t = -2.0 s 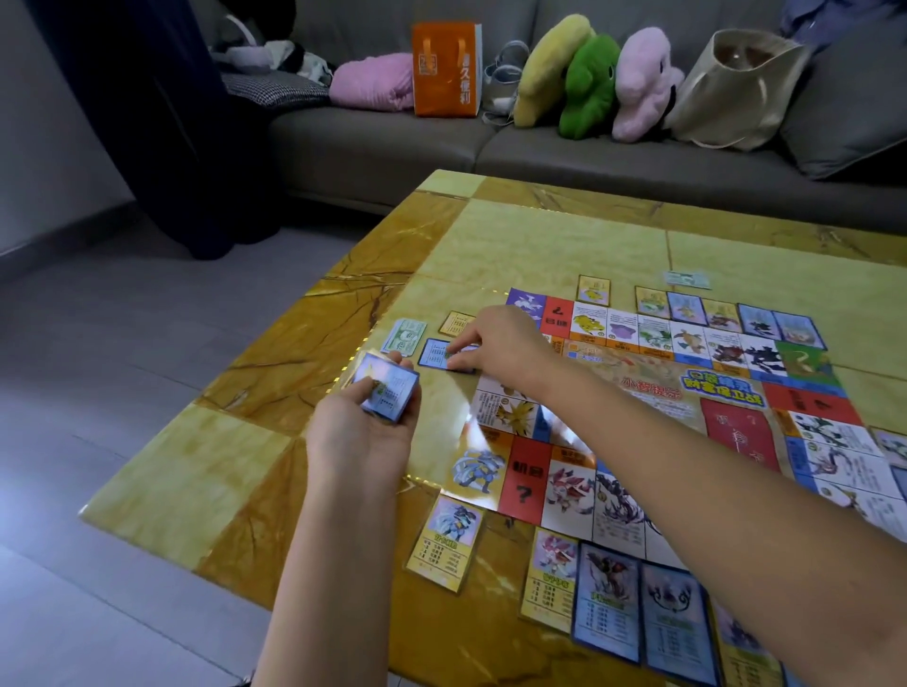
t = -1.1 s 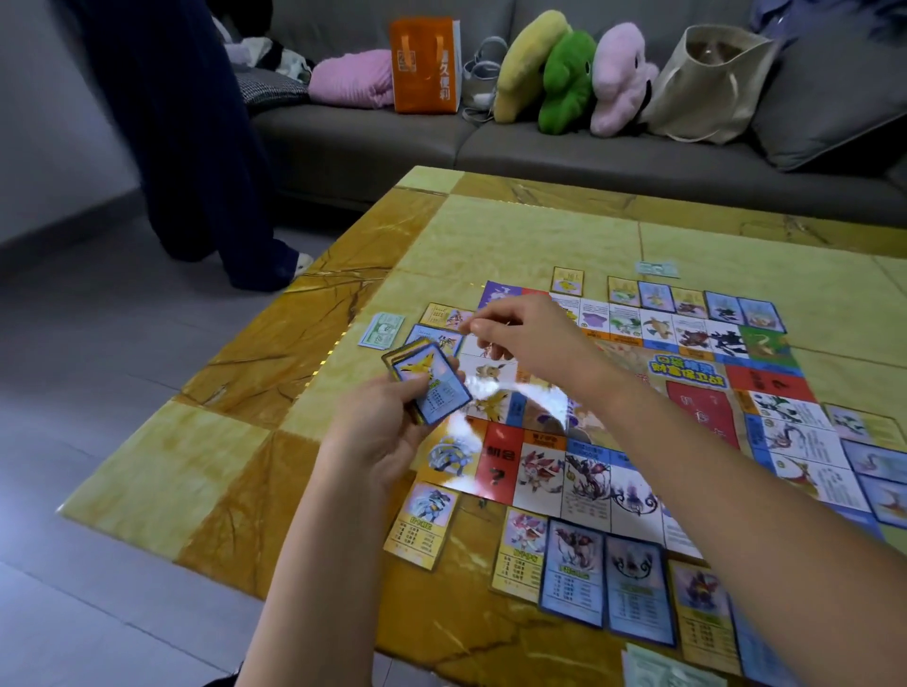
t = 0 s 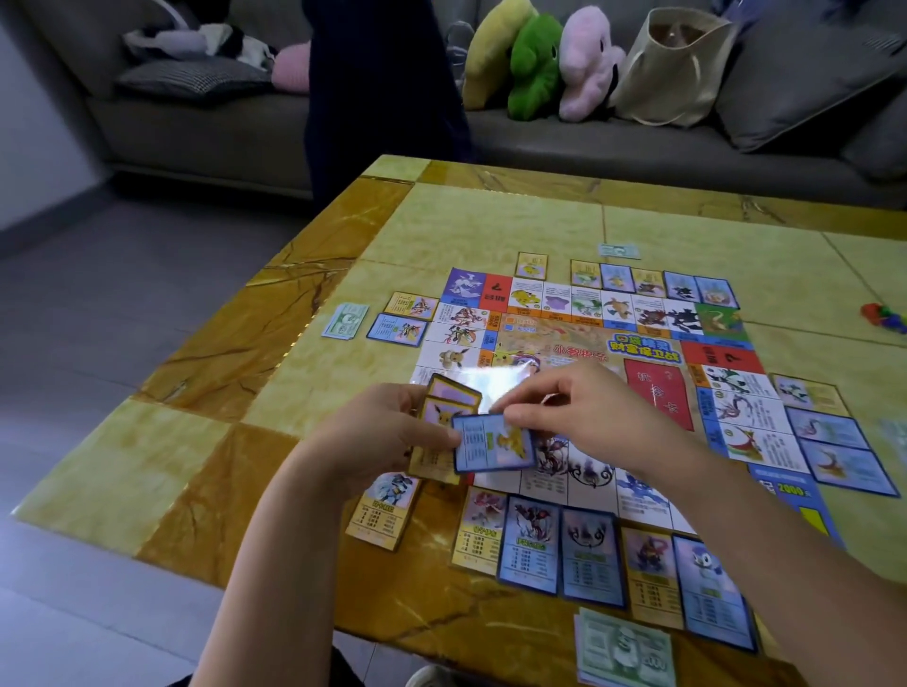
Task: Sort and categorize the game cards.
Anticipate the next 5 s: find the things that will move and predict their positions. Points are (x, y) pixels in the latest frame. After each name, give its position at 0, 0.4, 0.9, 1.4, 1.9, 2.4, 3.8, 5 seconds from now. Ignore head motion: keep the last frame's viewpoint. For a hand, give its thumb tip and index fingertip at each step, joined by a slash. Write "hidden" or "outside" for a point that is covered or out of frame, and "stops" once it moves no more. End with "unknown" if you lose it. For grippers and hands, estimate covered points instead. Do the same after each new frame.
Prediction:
blue Pikachu card: (493, 442) (452, 387) (378, 350) (354, 377) (360, 371) (388, 370) stops
yellow Eevee card: (442, 428) (330, 400) (328, 376) (311, 375) (318, 374) (337, 373) (547, 389) (473, 322)
yellow card with purple Ditto: hidden hidden hidden hidden hidden hidden (360, 376) (348, 359)
left hand: (459, 441)/(468, 416) (332, 389)/(349, 376) (319, 363)/(335, 352) (298, 362)/(309, 346) (304, 360)/(317, 344) (332, 359)/(341, 346) (359, 384)/(382, 371) (338, 359)/(333, 359)
right hand: (501, 412)/(487, 410) (484, 378)/(483, 382) (405, 333)/(415, 342) (371, 369)/(381, 361) (382, 369)/(382, 355) (386, 330)/(383, 337) (581, 379)/(566, 365) (505, 320)/(504, 322)

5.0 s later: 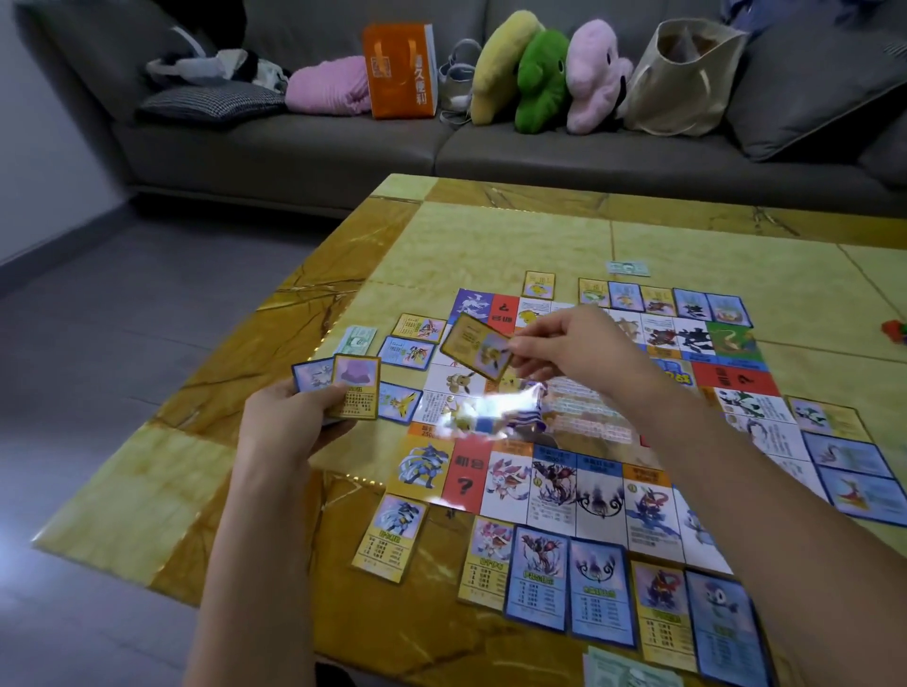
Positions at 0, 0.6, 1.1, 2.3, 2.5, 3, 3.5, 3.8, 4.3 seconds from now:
yellow Eevee card: (478, 347) (393, 368) stops
yellow card with purple Ditto: (354, 387) (374, 405) (374, 407) (369, 406) (367, 406) (415, 397) (521, 457) (600, 413) (620, 362)
blue card with pale creature: (312, 375) (353, 392) (351, 392) (347, 393) (344, 392) (370, 386) (474, 395) (499, 386) (563, 354)
left hand: (344, 386)/(340, 387) (366, 395)/(377, 395) (366, 406)/(375, 402) (363, 402)/(370, 401) (362, 398)/(368, 397) (407, 389)/(401, 379) (504, 387)/(504, 403) (491, 370)/(516, 365) (583, 360)/(586, 350)
right hand: (509, 346)/(509, 348) (409, 361)/(431, 362) (402, 366)/(417, 356) (400, 375)/(399, 347) (398, 369)/(399, 342) (417, 346)/(412, 351) (508, 421)/(503, 388) (590, 389)/(564, 371) (617, 350)/(610, 344)

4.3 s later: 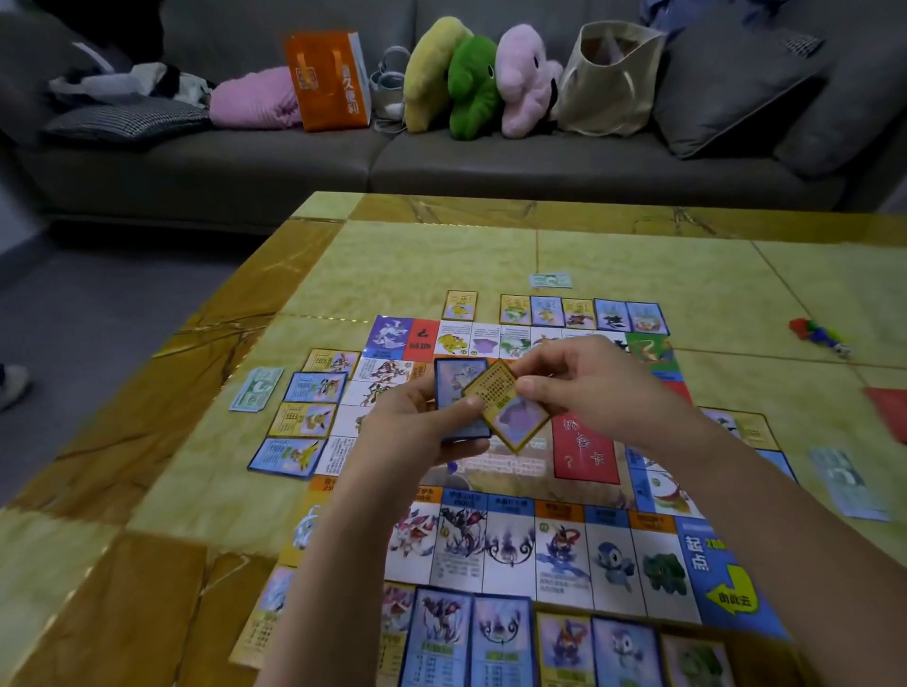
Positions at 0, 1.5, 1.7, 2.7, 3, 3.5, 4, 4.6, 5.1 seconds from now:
yellow card with purple Ditto: (507, 405) (490, 302) stops
blue card with pale creature: (459, 394) (389, 376) (388, 374) (392, 363) (401, 349) (404, 285) (401, 303) stops
left hand: (479, 399)/(484, 386) (389, 367)/(404, 361) (388, 366)/(402, 359) (402, 365)/(395, 365) (393, 361)/(399, 379) (386, 391)/(395, 388) (386, 390)/(393, 391) (388, 389)/(392, 382) (387, 387)/(392, 384)
right hand: (516, 384)/(507, 378) (489, 298)/(483, 284) (485, 300)/(481, 289) (402, 361)/(400, 363) (400, 351)/(398, 353) (409, 271)/(411, 272) (403, 294)/(412, 291) (404, 288)/(413, 289) (414, 296)/(390, 284)

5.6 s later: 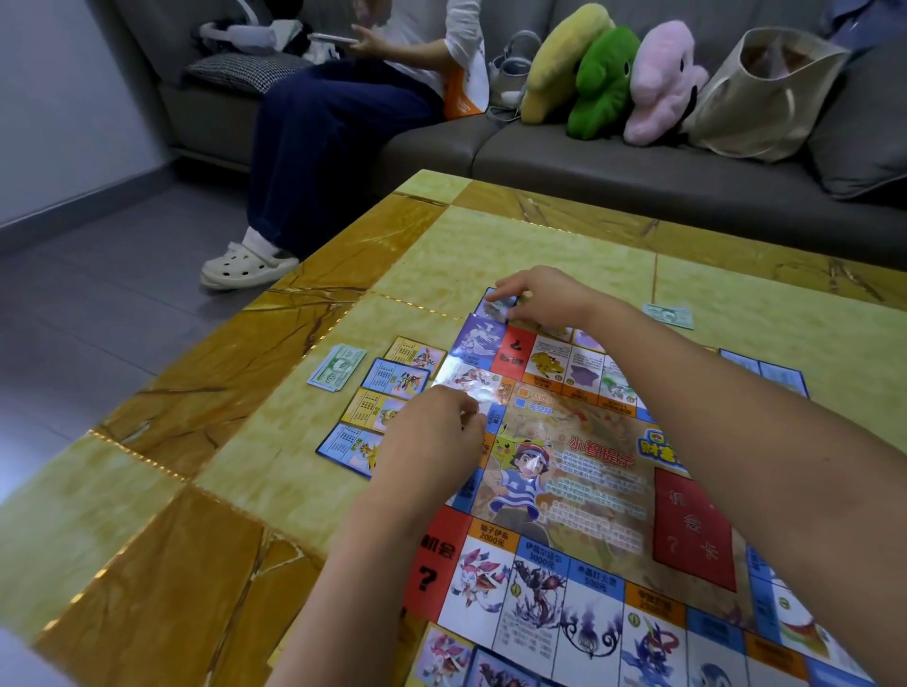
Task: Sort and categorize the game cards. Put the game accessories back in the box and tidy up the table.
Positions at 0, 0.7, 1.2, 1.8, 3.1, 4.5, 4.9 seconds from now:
left hand: (475, 402)/(476, 391) (588, 411)/(591, 374) (649, 391)/(638, 352) (639, 370)/(631, 332) (624, 359)/(594, 337) (835, 551)/(787, 552) outside
right hand: (507, 308)/(487, 292) (701, 354)/(685, 338) (676, 372)/(652, 353) (677, 374)/(654, 353) (636, 364)/(621, 357) outside outside

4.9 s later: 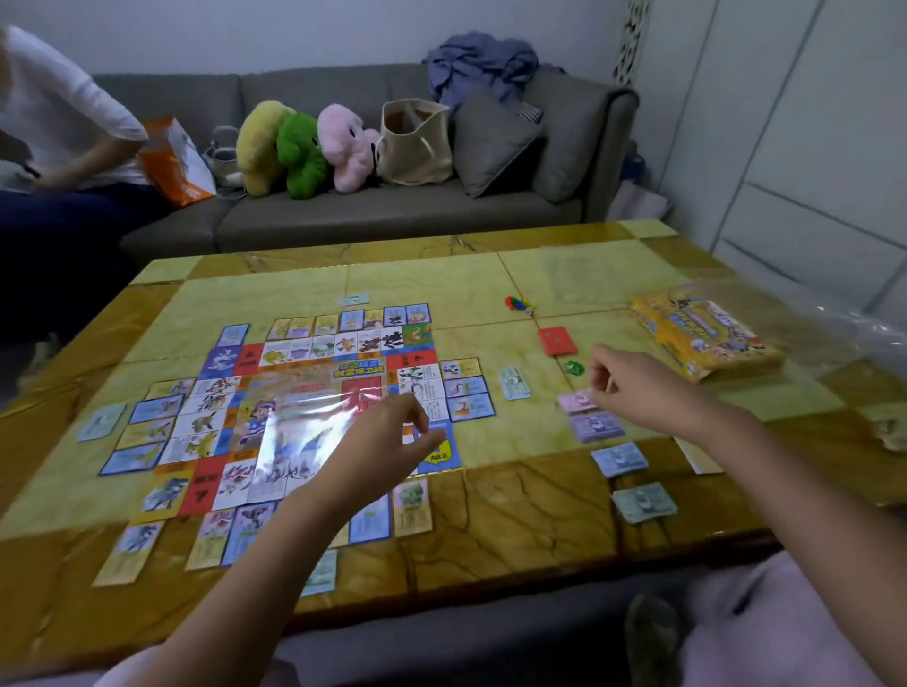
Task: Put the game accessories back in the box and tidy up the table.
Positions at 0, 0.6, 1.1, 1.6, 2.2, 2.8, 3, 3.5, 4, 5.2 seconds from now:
stack of red chance cards: (557, 340) (557, 340) (556, 346) (551, 345) (547, 343) (531, 331) (499, 381) (452, 420) (424, 423) (361, 401)
left hand: (441, 431)/(426, 431) (531, 455)/(523, 442) (505, 418)/(493, 434) (503, 413)/(492, 436) (502, 414)/(492, 440) (489, 386)/(498, 395) (467, 386)/(476, 396) (432, 417)/(434, 424) (399, 410)/(405, 417) (327, 428)/(321, 415)
right hand: (595, 394)/(595, 386) (640, 395)/(633, 373) (531, 343)/(554, 343) (538, 356)/(552, 334) (544, 348)/(555, 339) (516, 344)/(518, 327) (487, 400)/(490, 373) (436, 430)/(440, 390) (416, 457)/(385, 377) (343, 416)/(333, 393)

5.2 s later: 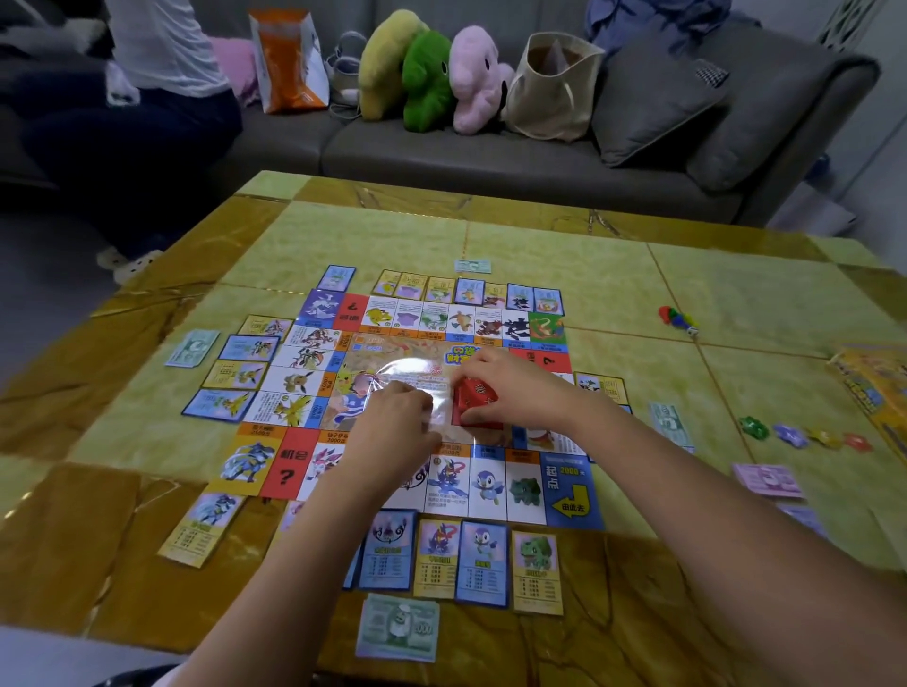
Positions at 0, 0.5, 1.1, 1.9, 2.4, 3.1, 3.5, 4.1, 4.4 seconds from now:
stack of red chance cards: (475, 399) (475, 402) (476, 397) (471, 388) stops
bunch of colorful game pawns: (677, 320) (677, 320) (677, 320) (677, 320) (675, 328) (672, 340) (667, 345) (705, 356) (727, 362)
left hand: (437, 427)/(429, 407) (439, 423)/(432, 396) (439, 433)/(431, 403) (591, 349)/(591, 331) (579, 348)/(595, 342) (582, 353)/(585, 352) (586, 348)/(600, 341) (586, 354)/(594, 345) (603, 352)/(602, 346)
right hand: (457, 418)/(448, 383) (460, 419)/(448, 385) (470, 409)/(464, 380) (702, 354)/(714, 316) (645, 325)/(651, 299) (662, 332)/(679, 335) (668, 333)/(676, 341) (670, 339)/(678, 364) (705, 333)/(731, 345)

